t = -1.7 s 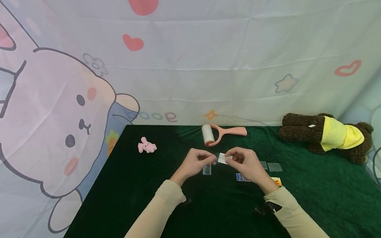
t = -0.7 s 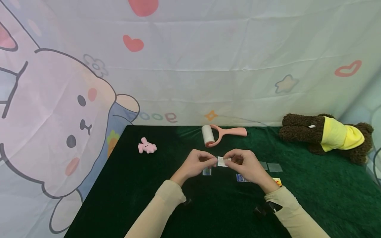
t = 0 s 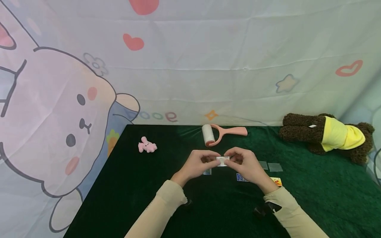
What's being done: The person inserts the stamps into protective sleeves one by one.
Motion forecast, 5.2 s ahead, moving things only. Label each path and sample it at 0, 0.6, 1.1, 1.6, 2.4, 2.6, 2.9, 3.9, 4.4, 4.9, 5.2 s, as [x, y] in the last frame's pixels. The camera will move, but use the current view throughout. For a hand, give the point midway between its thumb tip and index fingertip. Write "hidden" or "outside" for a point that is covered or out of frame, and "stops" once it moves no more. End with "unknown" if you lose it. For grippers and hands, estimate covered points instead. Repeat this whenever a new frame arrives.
clear protective sleeve: [213, 161] [214, 161] [214, 162] [216, 161] [217, 162] [217, 162] [217, 162] [221, 165] [221, 163] [220, 165] [220, 167]

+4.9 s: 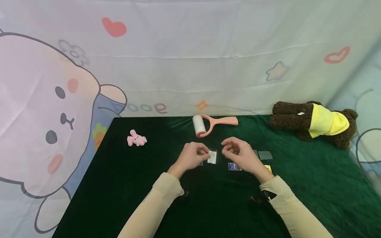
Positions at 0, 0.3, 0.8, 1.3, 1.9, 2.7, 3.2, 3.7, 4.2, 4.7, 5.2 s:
left hand: [207, 152] [207, 153] [207, 153] [206, 153] [211, 151] [220, 148] [224, 149] [226, 150] stops
right hand: [219, 146] [219, 146] [219, 147] [220, 147] [227, 153] [230, 159] [231, 160] [230, 161] [231, 160] [233, 159] [235, 157]

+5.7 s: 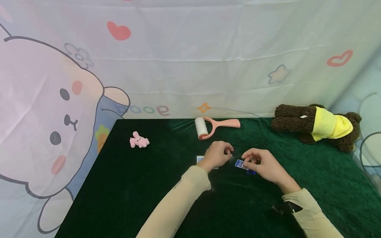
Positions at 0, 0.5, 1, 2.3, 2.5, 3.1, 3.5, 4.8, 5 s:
blue stamp with white border: [242, 165] [242, 163] [239, 161] [233, 153] [232, 151] [231, 150] [230, 150] stops
clear protective sleeve: [230, 157] [226, 151] [218, 150] stops
left hand: [229, 151] [226, 147] [219, 145] [212, 151] stops
right hand: [239, 157] [238, 157] [237, 156] [231, 149] [230, 148] [229, 147] stops

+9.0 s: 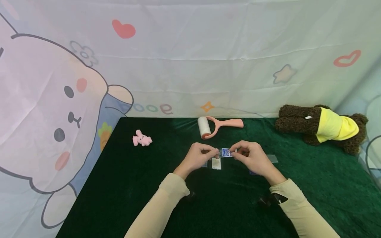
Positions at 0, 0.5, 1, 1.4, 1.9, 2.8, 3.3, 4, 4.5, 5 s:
left hand: [215, 151] [216, 150] [216, 150] [216, 149] [216, 148] [217, 149] [217, 149] [219, 148] [221, 153] [222, 155]

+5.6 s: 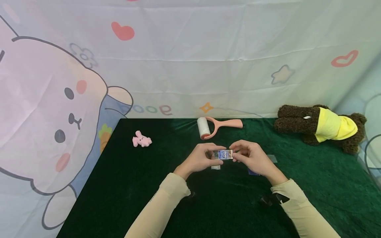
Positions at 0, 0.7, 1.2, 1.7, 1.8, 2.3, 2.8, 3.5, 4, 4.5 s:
blue stamp with white border: [225, 155] [224, 156] [223, 157] [225, 157] [226, 158] [227, 159] [227, 158] [229, 161] stops
clear protective sleeve: [218, 155] [220, 156] [222, 157] [225, 157] [226, 158] [227, 159] [227, 158] [229, 161] stops
right hand: [227, 150] [227, 150] [226, 149] [227, 149] [227, 150] [227, 149] [230, 146] [237, 149] [238, 149] [240, 149]

